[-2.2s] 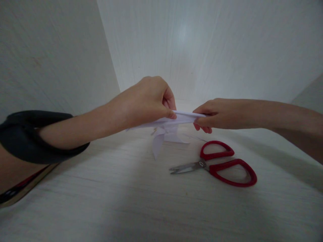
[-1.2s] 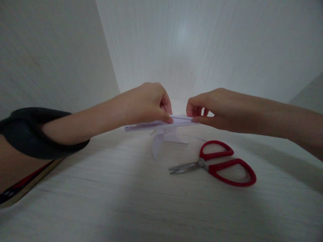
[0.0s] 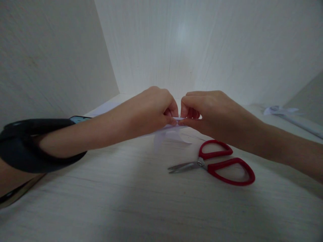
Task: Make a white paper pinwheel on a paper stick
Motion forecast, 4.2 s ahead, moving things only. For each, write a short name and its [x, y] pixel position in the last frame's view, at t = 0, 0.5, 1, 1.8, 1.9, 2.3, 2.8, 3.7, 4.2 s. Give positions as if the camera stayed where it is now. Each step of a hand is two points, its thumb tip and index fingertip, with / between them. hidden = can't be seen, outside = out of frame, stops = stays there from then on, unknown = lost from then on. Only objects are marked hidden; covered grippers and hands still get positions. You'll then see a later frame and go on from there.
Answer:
white paper sheet rolled into a stick: [167, 126] [167, 125] [162, 121] [166, 124] [166, 124] [170, 123] [170, 123] [166, 128] [166, 126]
left hand: [178, 120]/[169, 127] [172, 117]/[167, 124] [169, 117]/[165, 115] [171, 118]/[163, 120] [169, 119]/[164, 118] [170, 121]/[162, 121] [170, 120]/[162, 121] [170, 122]/[166, 125] [169, 123]/[165, 124]
right hand: [183, 117]/[189, 120] [180, 117]/[185, 122] [198, 113]/[195, 118] [184, 119]/[188, 122] [184, 118]/[185, 122] [182, 121]/[193, 121] [184, 121]/[192, 120] [184, 123]/[186, 127] [190, 122]/[184, 126]

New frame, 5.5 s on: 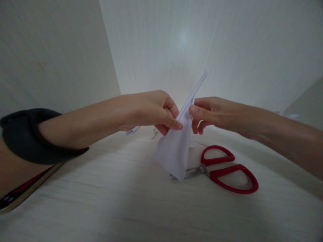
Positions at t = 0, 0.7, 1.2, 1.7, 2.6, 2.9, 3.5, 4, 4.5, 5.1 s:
white paper sheet rolled into a stick: [179, 132] [178, 130] [173, 130] [177, 132] [171, 140] [171, 135] [173, 133] [171, 131] [164, 134] [164, 143]
left hand: [181, 129]/[178, 132] [176, 126]/[170, 124] [166, 128]/[164, 130] [179, 129]/[180, 130] [175, 135]/[173, 139] [176, 129]/[170, 131] [178, 128]/[175, 133] [174, 124]/[165, 127] [175, 127]/[167, 126] [180, 128]/[175, 132]
right hand: [183, 110]/[187, 124] [194, 124]/[195, 122] [182, 108]/[187, 124] [186, 103]/[196, 110] [196, 107]/[199, 107] [192, 101]/[194, 99] [187, 123]/[182, 107] [190, 118]/[184, 105] [191, 105]/[191, 104] [195, 115]/[189, 103]

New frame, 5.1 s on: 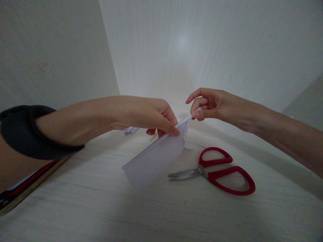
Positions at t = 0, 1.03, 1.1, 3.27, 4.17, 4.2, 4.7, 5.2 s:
white paper sheet rolled into a stick: [163, 145] [171, 135] [170, 135] [165, 130] [167, 129] [167, 129] [158, 133] [167, 132]
left hand: [179, 130]/[173, 133] [180, 128]/[172, 133] [181, 127]/[172, 132] [179, 126]/[173, 133] [171, 127]/[164, 131] [170, 126]/[163, 130] [171, 135]/[161, 136] [174, 133]/[172, 140]
right hand: [193, 117]/[188, 105] [178, 120]/[180, 103] [179, 119]/[180, 102] [184, 110]/[183, 93] [186, 119]/[182, 92] [186, 119]/[182, 93] [190, 117]/[184, 96] [190, 116]/[181, 93]

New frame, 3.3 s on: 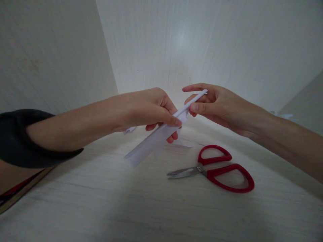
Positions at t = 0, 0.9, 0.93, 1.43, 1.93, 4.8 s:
white paper sheet rolled into a stick: [165, 129] [167, 128] [167, 128] [158, 133] [167, 131] [156, 136]
left hand: [179, 125]/[173, 132] [171, 126]/[164, 131] [170, 125]/[163, 130] [171, 134]/[161, 135] [174, 133]/[172, 139] [178, 137]/[173, 136]
right hand: [184, 109]/[182, 91] [186, 118]/[182, 91] [186, 118]/[182, 91] [190, 116]/[184, 95] [190, 115]/[180, 92] [179, 131]/[184, 133]

